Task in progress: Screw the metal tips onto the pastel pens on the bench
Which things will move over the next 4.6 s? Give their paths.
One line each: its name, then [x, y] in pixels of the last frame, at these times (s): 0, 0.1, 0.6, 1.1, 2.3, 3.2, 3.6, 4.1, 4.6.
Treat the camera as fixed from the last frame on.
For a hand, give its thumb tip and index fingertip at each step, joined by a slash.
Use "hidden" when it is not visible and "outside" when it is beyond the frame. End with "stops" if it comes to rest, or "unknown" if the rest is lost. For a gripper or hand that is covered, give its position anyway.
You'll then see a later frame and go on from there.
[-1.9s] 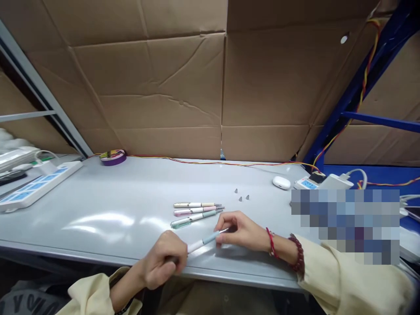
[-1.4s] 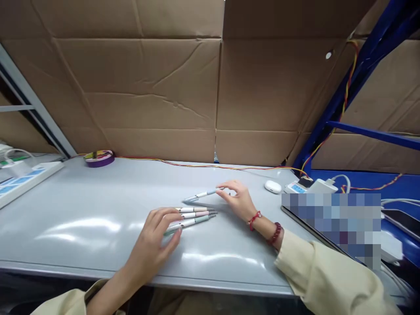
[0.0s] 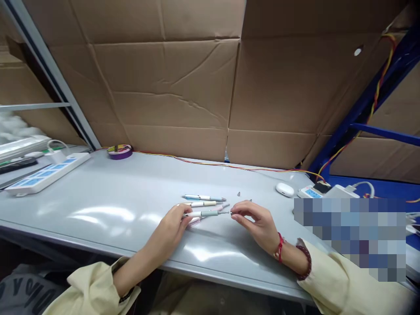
green and white pen: [202, 214] [203, 215] [202, 215] [204, 220] [206, 223] [204, 232] [204, 232] [207, 230] [209, 187]
metal pen tip: [232, 213] [230, 214] [232, 209] [224, 218] [226, 220] [224, 219] [224, 219] [227, 215] [228, 188]
left hand: [189, 214]/[192, 217] [191, 215]/[192, 219] [190, 216]/[191, 220] [194, 223]/[193, 228] [197, 226]/[194, 230] [187, 269]/[205, 265] [191, 278]/[192, 272] [194, 280]/[202, 265] [194, 225]/[201, 208]
right hand: [233, 216]/[230, 215] [232, 216]/[229, 216] [234, 214]/[231, 212] [227, 220]/[222, 218] [223, 217]/[229, 230] [216, 227]/[215, 224] [214, 228]/[214, 225] [219, 220]/[219, 218] [229, 191]/[225, 189]

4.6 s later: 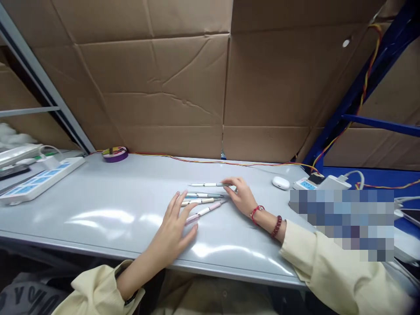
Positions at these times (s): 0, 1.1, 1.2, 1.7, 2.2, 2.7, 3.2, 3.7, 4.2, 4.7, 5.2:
pink and white pen: [205, 211] [207, 212] [208, 213] [205, 216] [205, 217] [206, 219] [204, 216] [205, 219] [208, 222] [209, 222] [206, 219]
metal pen tip: hidden [231, 193] [230, 193] [223, 206] [225, 207] [227, 209] [226, 204] [225, 209] [229, 215] [227, 212] [226, 210]
left hand: [192, 223]/[199, 206] [194, 224]/[195, 227] [194, 224]/[195, 227] [190, 220]/[188, 233] [192, 221]/[187, 236] [191, 222]/[187, 236] [190, 220]/[187, 234] [192, 221]/[186, 235] [194, 223]/[190, 237] [194, 223]/[189, 236] [192, 220]/[187, 234]
right hand: [226, 187]/[222, 186] [234, 191]/[229, 191] [232, 192]/[228, 192] [226, 206]/[220, 206] [226, 211]/[221, 207] [225, 211]/[224, 212] [229, 204]/[224, 203] [226, 211]/[222, 212] [225, 205]/[222, 204] [222, 205]/[238, 221] [223, 213]/[225, 213]

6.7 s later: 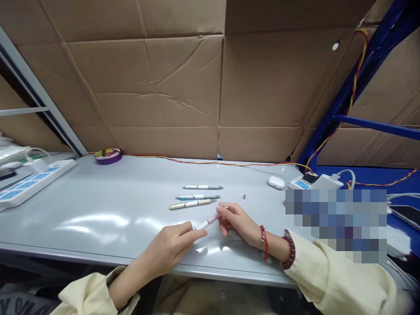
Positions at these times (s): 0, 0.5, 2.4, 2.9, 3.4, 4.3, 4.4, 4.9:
pink and white pen: [205, 224] [203, 231] [208, 191] stops
cream and white pen: [193, 204] [193, 204] [193, 204] [193, 204] [193, 204] [196, 206] [196, 205] [200, 209]
metal pen tip: [226, 207] [223, 212] [227, 193] stops
metal pen tip: [244, 196] [244, 196] [244, 196] [244, 196] [238, 191] [223, 197] [223, 198] [216, 204]
left hand: [192, 238]/[203, 237] [187, 276]/[182, 268] unknown
right hand: [216, 206]/[216, 223] [211, 219]/[213, 230] [247, 176]/[242, 176] [244, 183]/[242, 185] [240, 193]/[236, 192] [225, 199]/[222, 200] [225, 199]/[222, 200] [219, 205]/[217, 203]

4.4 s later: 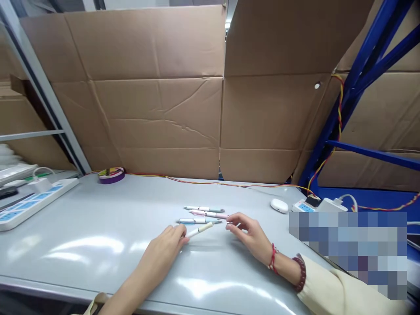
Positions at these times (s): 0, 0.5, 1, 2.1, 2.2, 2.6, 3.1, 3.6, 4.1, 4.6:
cream and white pen: [198, 230] [202, 235] [203, 241] [203, 243] [204, 245] [205, 246] [205, 247] [205, 248] [207, 235] [200, 243]
metal pen tip: [227, 223] [220, 230] [222, 237] [223, 239] [224, 242] [224, 242] [223, 238] [222, 232] [220, 227] [216, 235]
left hand: [185, 236]/[183, 242] [191, 241]/[187, 247] [186, 241]/[186, 253] [188, 243]/[186, 256] [188, 245]/[186, 258] [189, 244]/[187, 256] [189, 245]/[188, 257] [190, 246]/[188, 258] [190, 272]/[199, 249] [185, 281]/[177, 282]
right hand: [228, 224]/[226, 225] [223, 231]/[220, 229] [220, 232]/[222, 243] [226, 239]/[222, 240] [226, 240]/[225, 247] [223, 242]/[224, 248] [224, 245]/[225, 250] [222, 246]/[230, 253] [207, 236]/[203, 238] [202, 242]/[199, 245]

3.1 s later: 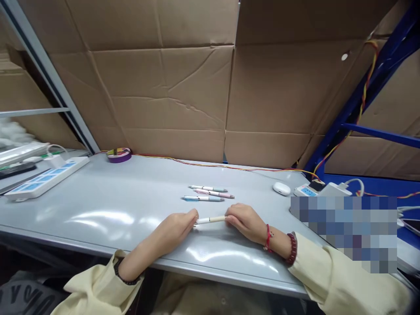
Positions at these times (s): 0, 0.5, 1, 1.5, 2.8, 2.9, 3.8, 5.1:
blue and white pen: [203, 199] [203, 199] [203, 199] [203, 199] [203, 199] [203, 199] [206, 216] [202, 231]
green and white pen: [208, 188] [208, 188] [208, 188] [208, 188] [208, 188] [207, 188] [205, 203] [201, 203]
pink and white pen: [214, 193] [214, 193] [214, 193] [214, 193] [214, 193] [210, 192] [207, 207] [205, 207]
cream and white pen: [208, 220] [209, 221] [210, 209] [204, 216] [206, 195] [205, 195] [206, 212] [204, 212]
metal pen tip: [226, 190] [226, 190] [226, 190] [226, 190] hidden hidden [222, 202] [222, 202]
metal pen tip: [226, 212] [224, 207] [223, 202] [219, 209] hidden hidden hidden [227, 212]
left hand: [194, 218]/[192, 227] [194, 219]/[193, 229] [195, 238]/[203, 220] [190, 244]/[183, 246] [192, 218]/[194, 202] [193, 218]/[195, 203] [198, 224]/[203, 221] [207, 234]/[201, 234]
right hand: [226, 218]/[227, 224] [224, 219]/[231, 226] [211, 209]/[206, 212] [206, 215]/[203, 218] [214, 202]/[211, 187] [212, 201]/[209, 187] [224, 221]/[229, 220] [217, 232]/[229, 235]

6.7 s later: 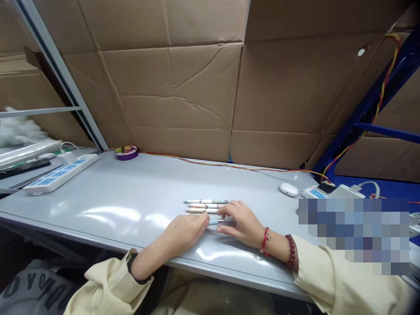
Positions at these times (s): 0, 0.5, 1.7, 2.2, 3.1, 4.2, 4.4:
blue and white pen: [202, 223] [200, 223] [186, 225] [189, 225] [195, 217] stops
cream and white pen: [209, 211] [209, 211] [209, 211] [209, 211] [211, 211] [209, 227] [208, 227]
metal pen tip: [232, 211] [232, 211] [232, 211] [232, 211] hidden [225, 225] [225, 225]
metal pen tip: hidden hidden [222, 222] [233, 202] hidden [239, 202] [239, 202]
left hand: [205, 222]/[203, 228] [204, 220]/[202, 227] [206, 224]/[191, 234] [209, 223]/[195, 232] [203, 218]/[207, 218] [211, 229]/[206, 232] [212, 229]/[206, 233]
right hand: [215, 226]/[221, 223] [217, 220]/[221, 225] [222, 223]/[221, 224] [233, 200]/[242, 208] [229, 214]/[232, 213] [224, 231]/[225, 228] [225, 226]/[230, 232]

